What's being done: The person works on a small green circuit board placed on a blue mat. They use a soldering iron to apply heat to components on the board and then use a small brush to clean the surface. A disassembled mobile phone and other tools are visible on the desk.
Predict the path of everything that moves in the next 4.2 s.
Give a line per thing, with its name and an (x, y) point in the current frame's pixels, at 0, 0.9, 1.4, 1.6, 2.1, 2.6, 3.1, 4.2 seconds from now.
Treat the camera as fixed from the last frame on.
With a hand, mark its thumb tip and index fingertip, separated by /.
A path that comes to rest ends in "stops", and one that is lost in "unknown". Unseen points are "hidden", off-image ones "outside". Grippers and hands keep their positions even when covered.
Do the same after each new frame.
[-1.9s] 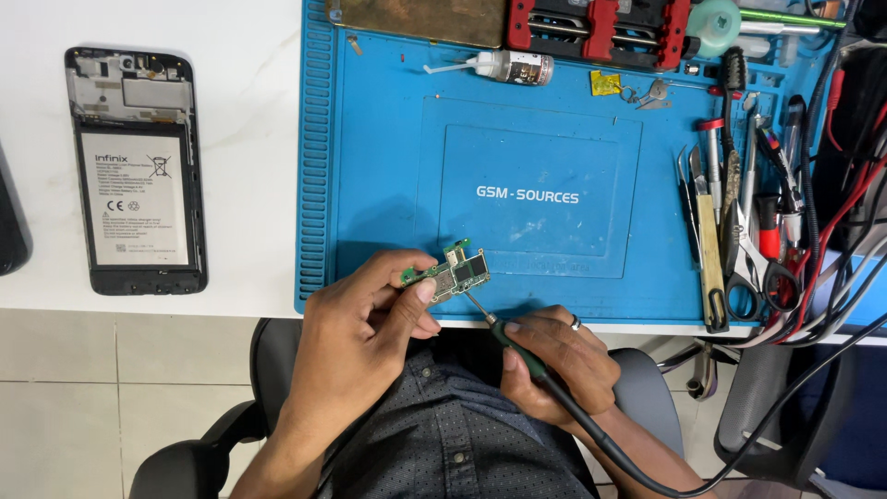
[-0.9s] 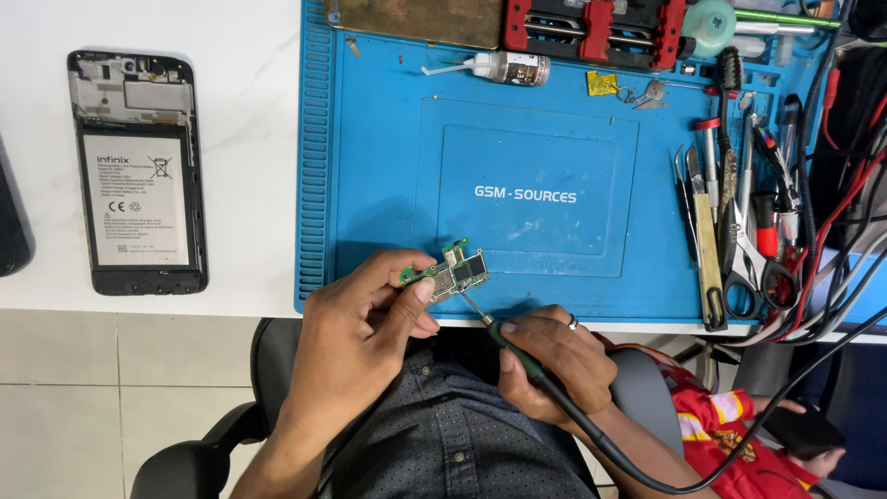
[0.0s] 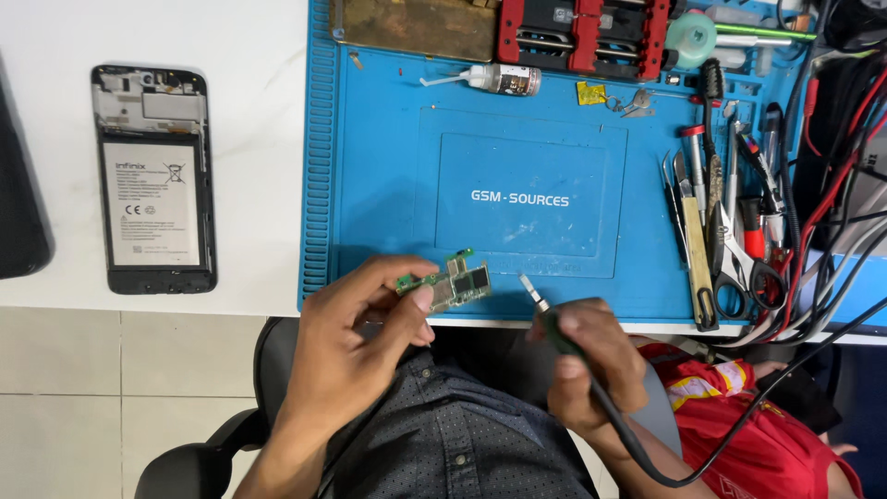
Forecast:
small green circuit board: (449, 287) (455, 274) (446, 245) (445, 242) stops
soldering iron with green grip: (574, 355) (612, 392) (539, 344) (533, 339) (525, 329) (528, 322) (533, 319) (537, 326)
left hand: (428, 298)/(437, 279) (440, 272)/(462, 252) (371, 261)/(449, 228) (389, 245)/(450, 223) (383, 250)/(445, 223) (378, 258)/(444, 222) stops
right hand: (568, 362)/(561, 325) (572, 378)/(581, 339) (521, 339)/(522, 315) (519, 337)/(520, 313) (507, 329)/(508, 307) (504, 319)/(510, 294) (506, 317)/(511, 293) (509, 325)/(513, 296)

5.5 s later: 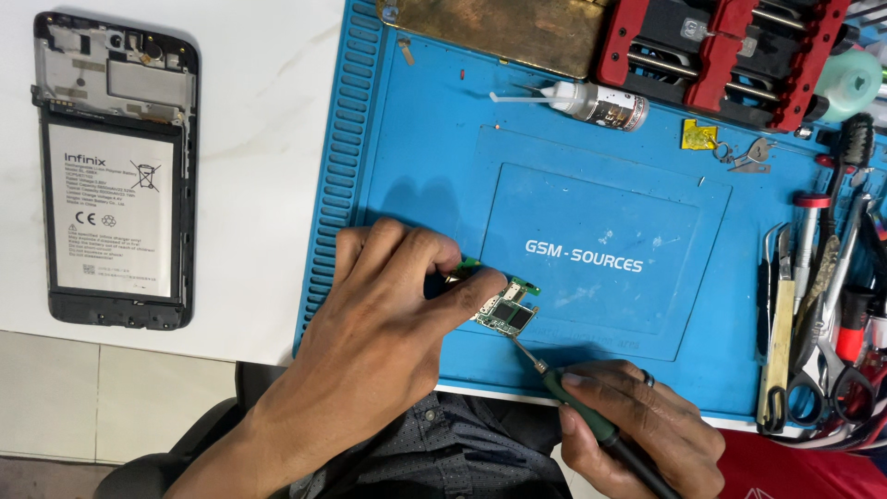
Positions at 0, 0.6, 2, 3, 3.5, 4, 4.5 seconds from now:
soldering iron with green grip: (593, 420) (592, 419) (592, 418) (636, 425) (653, 409) (632, 406) (607, 408)
left hand: (400, 310)/(496, 282) (408, 303)/(495, 282) (406, 303)/(496, 285) (453, 304)/(493, 279) (463, 327)/(470, 266) (470, 325)/(471, 266) (472, 326)/(472, 268)
right hand: (559, 403)/(571, 379) (558, 402)/(569, 380) (558, 403)/(569, 380) (616, 416)/(621, 385) (618, 387)/(629, 362) (589, 382)/(600, 357) (563, 383)/(579, 358)

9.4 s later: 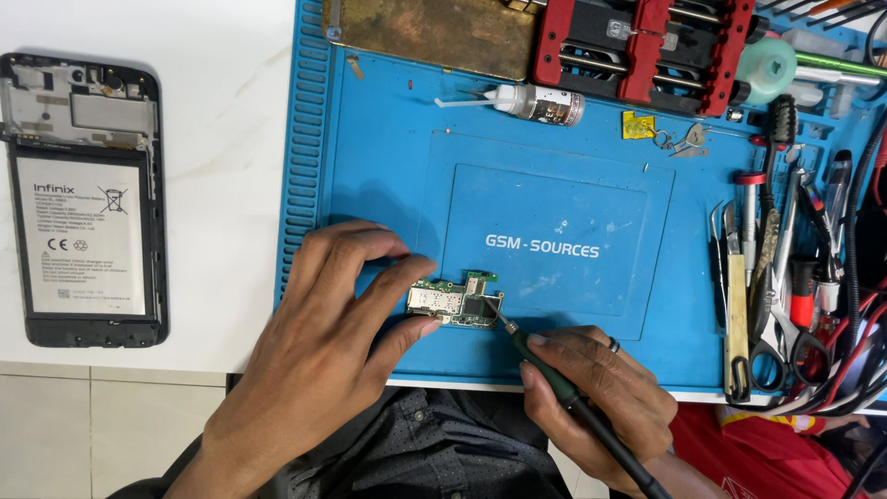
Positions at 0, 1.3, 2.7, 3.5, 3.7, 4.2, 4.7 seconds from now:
small green circuit board: (455, 301) (455, 301) (454, 301) (454, 302) (454, 303) (455, 303) outside
soldering iron with green grip: (563, 390) (577, 388) (571, 389) (580, 391) (573, 390) (603, 390) outside
left hand: (437, 325)/(432, 267) (435, 326)/(432, 268) (433, 326)/(431, 269) (435, 325)/(430, 268) (436, 326)/(431, 268) (435, 324)/(432, 271) outside
right hand: (523, 370)/(535, 344) (540, 367)/(554, 344) (534, 368)/(549, 345) (540, 366)/(556, 344) (537, 368)/(551, 343) (567, 365)/(575, 343) outside

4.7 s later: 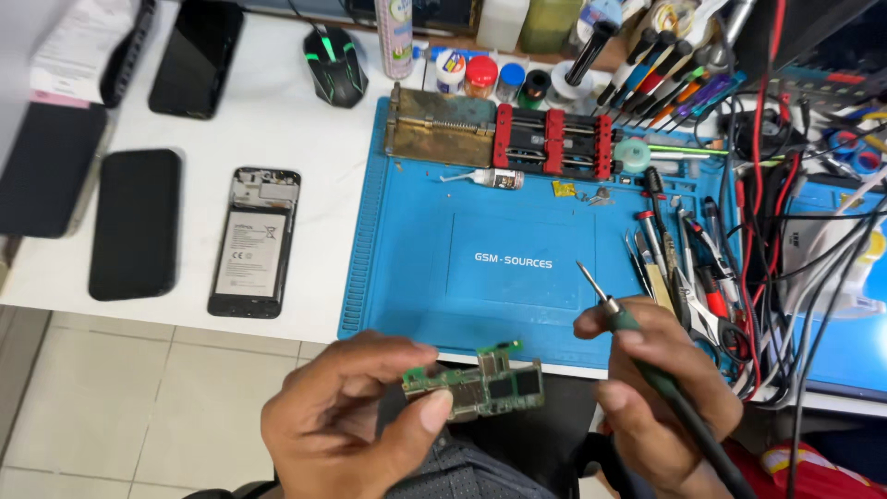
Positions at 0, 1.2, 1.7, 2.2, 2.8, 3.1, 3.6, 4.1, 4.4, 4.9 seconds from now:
small green circuit board: (474, 388) (523, 490) (521, 457) (514, 443) (495, 397) (521, 420) (533, 465) stops
soldering iron with green grip: (656, 371) (702, 477) (652, 454) (638, 438) (582, 447) (651, 427) (665, 438) stops
left hand: (445, 394)/(421, 351) outside/(459, 450) (481, 459)/(470, 409) (418, 464)/(507, 326) (497, 445)/(467, 314) (471, 446)/(452, 361) outside/(465, 451) outside/(466, 452) outside/(466, 453) outside/(462, 444)
right hand: (625, 385)/(623, 341) (640, 467)/(671, 458) (546, 486)/(626, 442) (549, 471)/(618, 425) (495, 465)/(541, 438) (558, 475)/(634, 423) (580, 481)/(656, 434) (580, 492)/(658, 447) (580, 484)/(658, 437) (579, 484)/(660, 441)

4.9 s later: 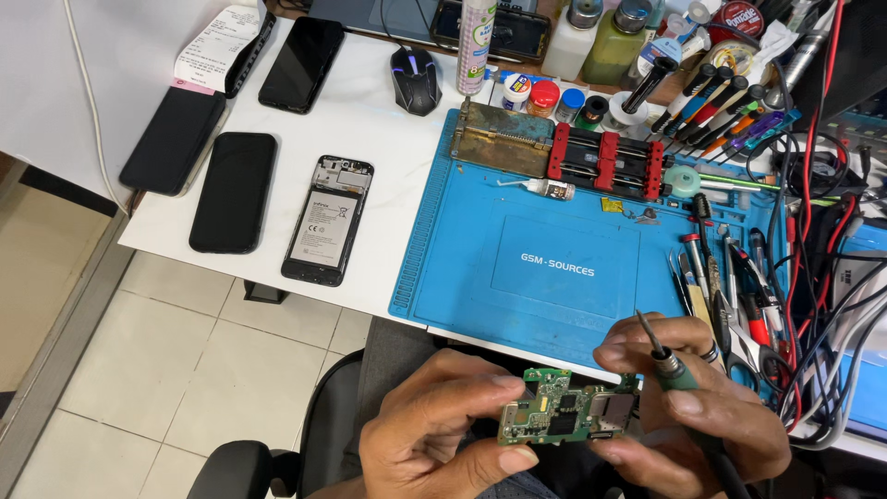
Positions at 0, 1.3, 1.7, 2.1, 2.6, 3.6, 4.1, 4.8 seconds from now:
small green circuit board: (570, 412) (567, 411) (569, 411) (571, 409) (531, 400) (213, 217) (209, 220) outside
soldering iron with green grip: (694, 408) (687, 409) (692, 408) (694, 407) (659, 402) hidden hidden hidden
left hand: (528, 447)/(506, 378) (526, 444)/(508, 369) (531, 448)/(516, 366) (530, 446)/(516, 364) (510, 435)/(508, 344) (165, 221)/(202, 164) (114, 267)/(208, 161) outside
right hand: (605, 446)/(687, 396) (592, 451)/(676, 405) (601, 453)/(678, 395) (600, 453)/(679, 397) (607, 447)/(634, 363) unknown

